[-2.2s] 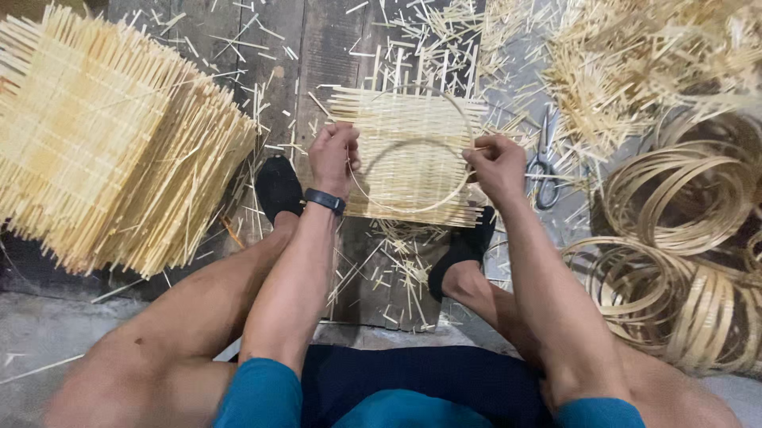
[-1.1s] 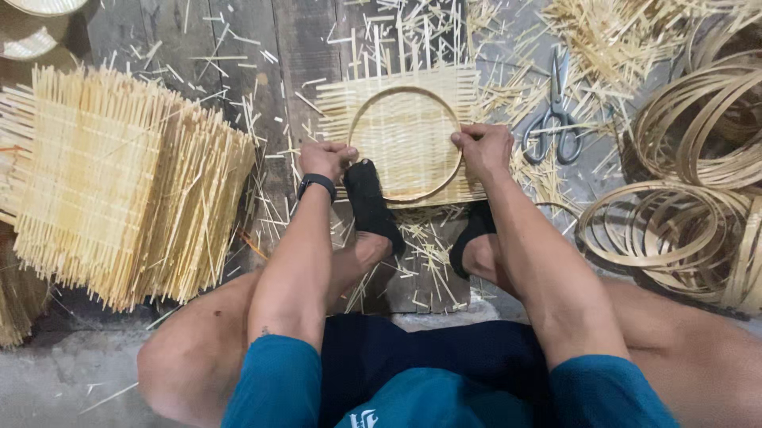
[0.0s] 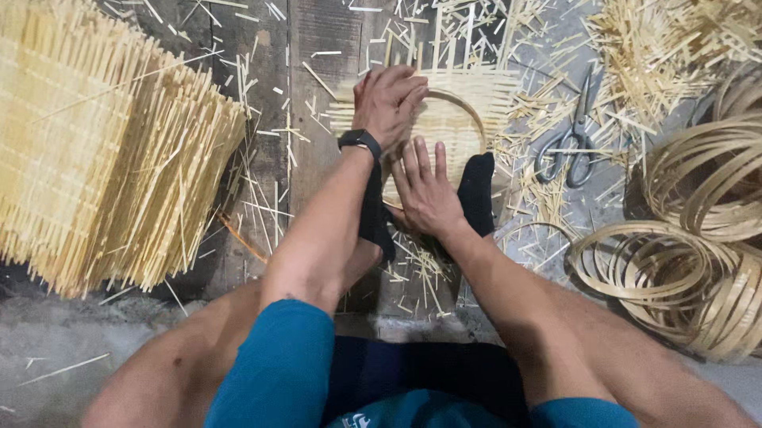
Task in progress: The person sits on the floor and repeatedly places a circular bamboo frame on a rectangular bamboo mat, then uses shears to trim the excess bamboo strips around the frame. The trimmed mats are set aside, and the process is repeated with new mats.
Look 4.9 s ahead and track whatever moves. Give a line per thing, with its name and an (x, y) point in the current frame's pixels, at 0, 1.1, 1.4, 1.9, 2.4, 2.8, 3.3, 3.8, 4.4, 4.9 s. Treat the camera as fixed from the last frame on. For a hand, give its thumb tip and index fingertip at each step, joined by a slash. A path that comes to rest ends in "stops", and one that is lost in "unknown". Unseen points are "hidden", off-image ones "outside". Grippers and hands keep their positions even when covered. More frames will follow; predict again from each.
bamboo hoop: (429, 151) (417, 151) (416, 153) (423, 167) (433, 163) (402, 155) (412, 150) (410, 152) (423, 157) (431, 164)
woven bamboo mat: (429, 140) (418, 150) (415, 153) (425, 168) (436, 160) (410, 155) (420, 146) (414, 149) (428, 156) (436, 163)
round wooden mold: hidden hidden hidden hidden (435, 160) (402, 155) (413, 152) (411, 153) (423, 160) (431, 168)
metal shears: (575, 133) (575, 133) (575, 133) (575, 133) (575, 133) (553, 155) (553, 168) (484, 171) (491, 164) (495, 163)
left hand: (426, 96)/(422, 81) (409, 89)/(385, 70) (367, 119)/(358, 114) (414, 126)/(394, 95) (407, 200)/(439, 188) (411, 155)/(358, 126) (434, 174)/(395, 113) (427, 182)/(400, 116) (434, 191)/(422, 122) (417, 198)/(439, 137)
right hand: (385, 207)/(394, 154) (436, 61)/(426, 61) (377, 95)/(396, 98) (545, 119)/(552, 102) (552, 209)/(555, 211) (525, 185)/(555, 177) (516, 194)/(521, 193) (459, 188)/(462, 197) (483, 185)/(505, 173) (490, 176)/(507, 171)

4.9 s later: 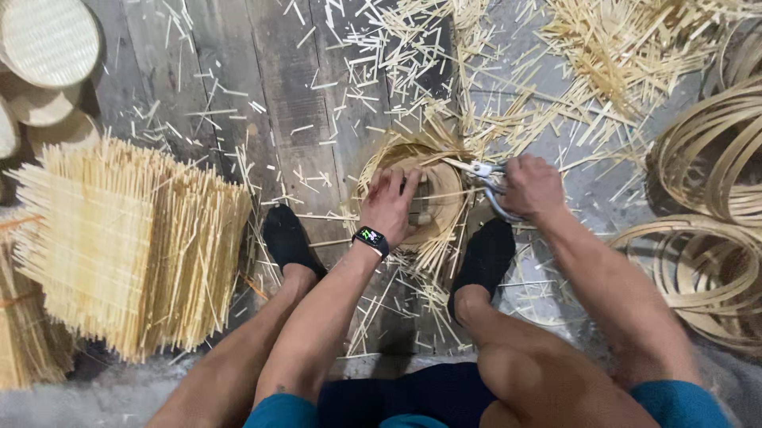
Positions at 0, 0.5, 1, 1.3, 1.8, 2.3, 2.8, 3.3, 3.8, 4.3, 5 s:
bamboo hoop: (417, 193) (413, 198) (410, 195) (410, 195) (406, 195) (402, 195) (398, 195) (394, 195) (392, 196) (397, 201) (396, 205)
woven bamboo mat: (417, 193) (411, 197) (408, 195) (408, 195) (406, 192) (402, 194) (397, 194) (394, 195) (392, 196) (397, 201) (396, 205)
round wooden mold: (418, 196) (414, 200) (411, 196) (411, 197) (406, 196) (403, 196) (399, 197) (395, 196) (393, 197) (398, 202) (397, 206)
metal shears: (487, 176) (485, 174) (478, 166) (466, 162) (458, 163) (461, 167) (466, 167) (464, 165) (464, 170) stops
left hand: (413, 226)/(416, 167) (401, 222)/(423, 177) (408, 227)/(410, 172) (433, 195)/(403, 164) (427, 221)/(422, 178) (412, 225)/(394, 166) (419, 225)/(389, 165) (402, 231)/(401, 170) (427, 208)/(396, 164) (421, 230)/(420, 184) (409, 240)/(425, 200)
right hand: (496, 185)/(516, 175) (500, 183)/(514, 169) (494, 179)/(506, 165) (476, 182)/(502, 160) (480, 185)/(491, 158) (479, 185)/(495, 173) (479, 182)/(498, 162) (486, 182)/(498, 165) (479, 186)/(499, 165) (474, 189)/(496, 163) (472, 190)/(500, 166)

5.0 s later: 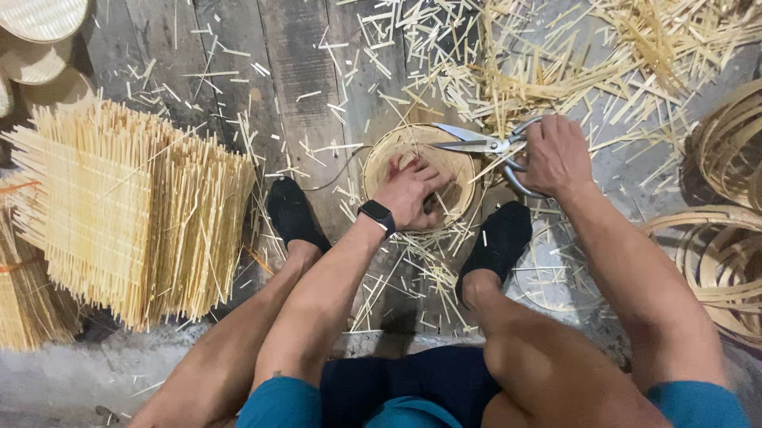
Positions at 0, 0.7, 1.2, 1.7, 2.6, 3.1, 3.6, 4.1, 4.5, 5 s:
bamboo hoop: (419, 178) (420, 183) (425, 187) (431, 185) (422, 171) (408, 156) (403, 177) (392, 201) outside hidden
woven bamboo mat: (419, 178) (420, 183) (425, 188) (431, 185) (422, 171) (408, 156) (403, 177) (393, 201) outside hidden
round wooden mold: (420, 180) (421, 186) (423, 194) (430, 193) (426, 170) (424, 155) (431, 178) (489, 164) (480, 172) (427, 152)
metal shears: (495, 146) (496, 147) (592, 110) stops
left hand: (432, 216)/(451, 174) (435, 225)/(453, 199) (422, 142)/(416, 134) (432, 137)/(425, 126) (392, 204)/(397, 201) (382, 189)/(375, 168) (392, 159)/(394, 141) (359, 208)/(356, 204) (358, 116)/(362, 114) (370, 148)/(364, 135)
right hand: (504, 162)/(538, 137) (517, 158)/(532, 147) (513, 166)/(521, 154) (475, 178)/(483, 177) (470, 194)/(470, 198) (454, 197)/(491, 144) (423, 213)/(434, 159) (493, 208)/(544, 138) (490, 213)/(528, 146) (470, 168)/(468, 177)

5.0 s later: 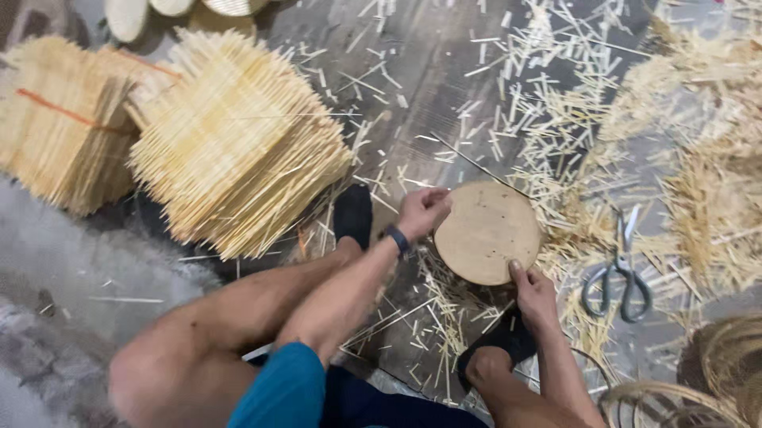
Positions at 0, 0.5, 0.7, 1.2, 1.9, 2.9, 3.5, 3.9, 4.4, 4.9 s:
woven bamboo mat: (214, 119) (223, 126) (224, 124) (495, 226) (491, 227) (511, 242) stops
bamboo hoop: hidden hidden hidden hidden hidden outside (570, 320) (524, 246) (506, 228) (507, 229)
left hand: (449, 204)/(444, 191) (257, 173)/(236, 156) (228, 125)/(230, 120) (470, 270)/(489, 268) (427, 212)/(421, 203) (497, 210)/(487, 179) (496, 219)/(503, 243) (463, 185)/(470, 196) (453, 207)/(451, 198) (453, 207)/(452, 199)
right hand: (518, 263)/(508, 270) (511, 287)/(500, 290) (523, 288)/(508, 292) (573, 259)/(544, 257) (538, 267)/(543, 259) outside (757, 338)/(696, 353) (617, 280)/(612, 274) (560, 257)/(569, 252) (561, 257)/(568, 251)

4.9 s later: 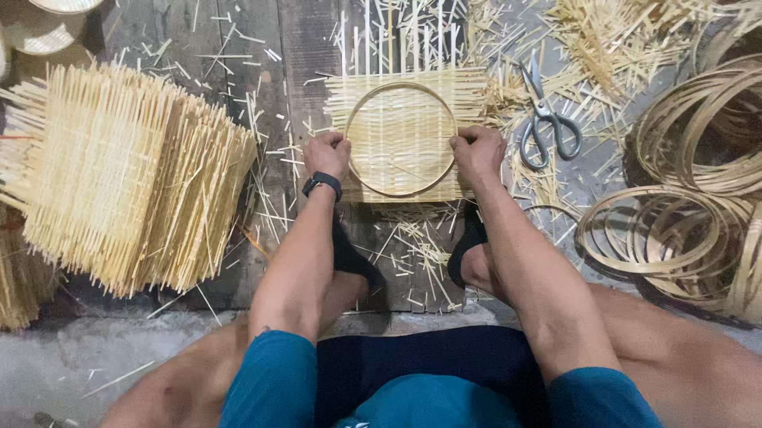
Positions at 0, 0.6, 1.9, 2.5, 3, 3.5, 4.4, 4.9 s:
woven bamboo mat: (405, 134) (405, 134) (401, 134) (402, 135) (404, 139) (403, 141) (403, 159) (399, 167)
bamboo hoop: (401, 139) (406, 145) (407, 147) (405, 147) (406, 149) (399, 152) (403, 160) (399, 166)
left hand: (347, 143)/(343, 137) (353, 150)/(347, 146) (387, 95)/(383, 85) (387, 102)/(386, 90) (382, 94)/(382, 89) (378, 92)/(379, 96) (357, 113)/(345, 102) (347, 142)/(352, 145)
right hand: (455, 139)/(458, 132) (459, 146)/(464, 141) (383, 205)/(375, 149) (378, 203)/(373, 155) (384, 202)/(373, 158) (383, 164)/(378, 134) (355, 98)/(373, 106) (354, 110)/(370, 109)

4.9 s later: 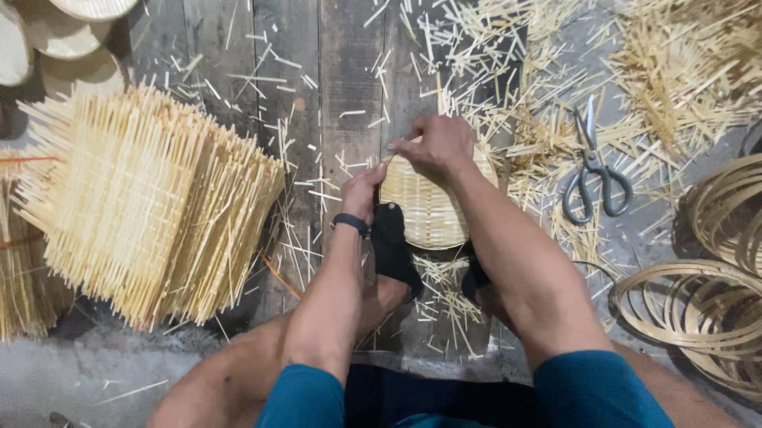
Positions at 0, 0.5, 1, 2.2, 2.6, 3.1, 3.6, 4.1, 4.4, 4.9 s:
round wooden mold: hidden (453, 173) (435, 190) (450, 162) (451, 165) (453, 165) (455, 166) (459, 173) (460, 179) (459, 182)
metal shears: (592, 164) (592, 164) (579, 172) (537, 221) (530, 211) (539, 215) (544, 214) (541, 177) (540, 176) (532, 172)
woven bamboo mat: (436, 196) (435, 158) (432, 192) (446, 164) (449, 166) (450, 165) (452, 165) (457, 170) (457, 176) (456, 180)
bamboo hoop: (436, 194) (435, 159) (432, 196) (448, 162) (450, 165) (450, 164) (454, 164) (458, 171) (459, 178) (458, 182)
left hand: (383, 165)/(386, 166) (416, 152)/(396, 130) (402, 244)/(417, 234) (480, 176)/(421, 140) (481, 179)/(422, 146) (480, 182)/(424, 146) (482, 182)/(425, 146) (480, 193)/(435, 144) (476, 203)/(448, 144) (462, 219)/(463, 151)
right hand: (394, 142)/(411, 138) outside (559, 208)/(577, 197) (524, 240)/(547, 225) (522, 225)/(538, 232) (520, 229)/(553, 230) (530, 229)/(559, 227) (531, 192)/(559, 187) (537, 200)/(558, 191) (538, 190)/(556, 180)

